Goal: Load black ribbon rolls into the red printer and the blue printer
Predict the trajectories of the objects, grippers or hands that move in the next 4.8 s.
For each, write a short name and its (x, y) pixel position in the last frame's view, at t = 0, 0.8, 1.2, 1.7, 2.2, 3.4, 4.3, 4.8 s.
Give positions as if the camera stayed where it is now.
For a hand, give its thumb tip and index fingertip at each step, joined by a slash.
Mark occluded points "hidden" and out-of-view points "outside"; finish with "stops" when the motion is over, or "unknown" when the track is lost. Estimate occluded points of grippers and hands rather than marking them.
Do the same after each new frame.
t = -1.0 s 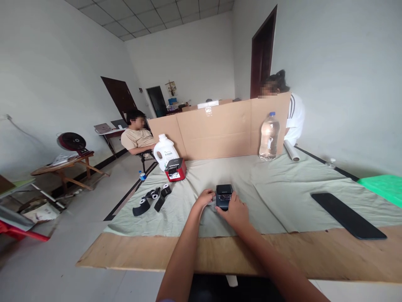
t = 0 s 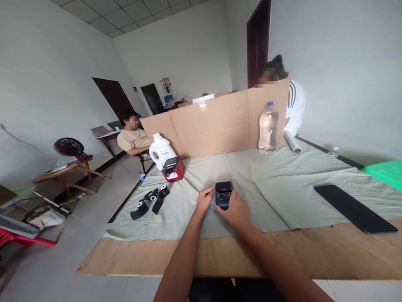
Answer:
black ribbon roll: hidden hidden (223, 193) (226, 188) (220, 177) (182, 188) stops
black ribbon roll: (161, 195) (161, 195) (161, 195) (161, 195) (161, 195) (160, 191) (217, 186) (223, 191)
left hand: (212, 192)/(217, 187) (218, 184)/(216, 181) (218, 184)/(214, 178) (227, 190)/(225, 188) (217, 177)/(213, 174) (166, 187)/(163, 183) (215, 196)/(212, 186) (223, 202)/(216, 188)
right hand: (219, 205)/(233, 189) (220, 205)/(232, 189) (220, 204)/(232, 189) (220, 204)/(231, 189) (219, 204)/(231, 191) (218, 204)/(231, 188) (219, 184)/(219, 185) (226, 185)/(223, 184)

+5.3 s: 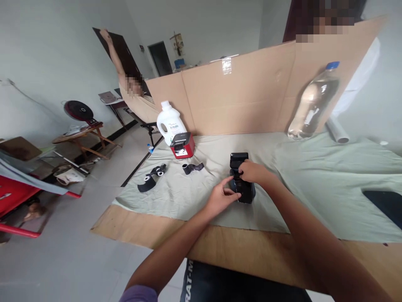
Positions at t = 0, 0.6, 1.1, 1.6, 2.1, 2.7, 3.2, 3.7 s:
blue portable printer: (242, 182) (242, 182) (241, 179) (241, 183) (242, 182) (253, 175) (303, 153) (303, 150)
left hand: (243, 194)/(233, 176) (243, 194)/(236, 177) (241, 190)/(234, 178) (236, 195)/(241, 192) (237, 193)/(241, 190) (252, 191)/(243, 164) (302, 167)/(293, 145) (278, 161)/(274, 142)
right hand: (242, 175)/(240, 173) (243, 172)/(240, 170) (240, 169)/(240, 167) (243, 169)/(242, 170) (243, 176)/(243, 167) (258, 162)/(253, 165) (318, 137)/(303, 144) (314, 133)/(313, 132)

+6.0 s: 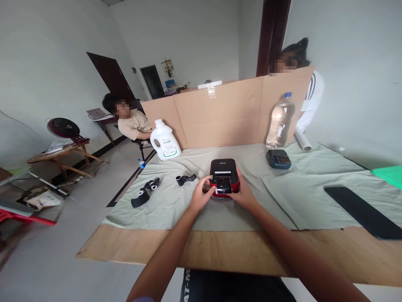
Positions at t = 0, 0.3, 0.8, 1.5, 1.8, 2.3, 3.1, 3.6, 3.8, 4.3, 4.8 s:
red printer with black lid: (224, 178) (224, 178) (223, 176) (224, 177) (223, 180) (223, 169) (223, 169) (223, 175) stops
black ribbon roll: (185, 180) (185, 180) (185, 180) (185, 180) (185, 180) (185, 180) (179, 177) (222, 166) (223, 170) (221, 173) (225, 175)
black ribbon roll: hidden hidden (224, 180) (224, 177) (218, 170) (161, 180) (165, 185) stops
left hand: (214, 185)/(212, 177) (207, 176)/(211, 179) (208, 175)/(211, 181) (208, 177)/(214, 177) (208, 177)/(214, 177) (211, 178)/(213, 176) (209, 178)/(211, 179) (207, 175)/(210, 176) (210, 177)/(211, 173) (221, 183)/(222, 176) (222, 184)/(223, 178)

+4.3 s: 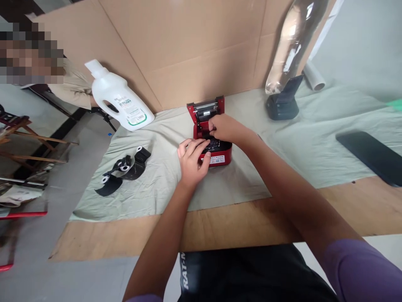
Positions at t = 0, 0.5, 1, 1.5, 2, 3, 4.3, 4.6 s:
red printer with black lid: (212, 138) (212, 137) (212, 141) (215, 143) (215, 143) (216, 143) hidden (141, 126)
left hand: (209, 151)/(211, 142) (212, 153)/(212, 144) (205, 151)/(205, 139) (197, 148)/(204, 140) (191, 147)/(195, 136) (193, 147)/(197, 139) unknown
right hand: (214, 132)/(211, 132) (224, 91)/(224, 93) (227, 131)/(225, 116) (226, 130)/(222, 116) (229, 128)/(224, 119) (229, 130)/(224, 119) unknown

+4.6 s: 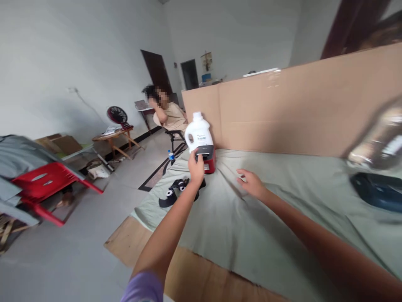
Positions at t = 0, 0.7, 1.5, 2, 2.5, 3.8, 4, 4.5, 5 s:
blue portable printer: (378, 191) (375, 184) (283, 209) (284, 209) (283, 211) (286, 207) (286, 207) (285, 209) (282, 204)
black ribbon roll: hidden hidden hidden hidden hidden (287, 211) (290, 208) (287, 193) (211, 195)
right hand: (238, 178)/(235, 171) (358, 189)/(394, 188) (274, 220)/(307, 207) (274, 221)/(301, 203) (272, 221)/(302, 203) (274, 222)/(304, 203) (274, 222)/(302, 203) (274, 222)/(302, 202) (271, 219)/(300, 201)

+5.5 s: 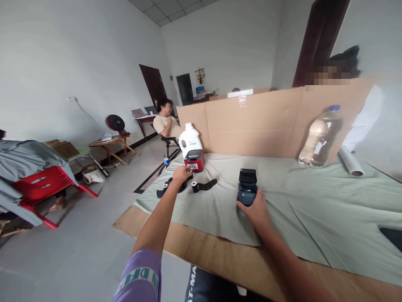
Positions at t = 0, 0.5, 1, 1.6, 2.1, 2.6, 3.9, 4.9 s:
blue portable printer: (247, 189) (250, 196) (251, 197) (249, 194) (249, 196) (247, 195) (310, 179) (293, 173)
black ribbon roll: (187, 177) (244, 187) (250, 191) (247, 191) hidden hidden hidden hidden
left hand: (191, 173)/(191, 170) (241, 183)/(238, 180) (264, 213)/(254, 199) (256, 204)/(254, 199) (255, 204)/(258, 206) (252, 203)/(257, 201) (302, 191)/(299, 170) (189, 160)/(188, 158)
right hand: (239, 200)/(259, 186) (244, 186)/(241, 185) (254, 187)/(249, 184) (251, 186)/(246, 183) (251, 178)/(249, 178) (249, 189)/(253, 184) (322, 169)/(321, 175) (196, 167)/(197, 158)

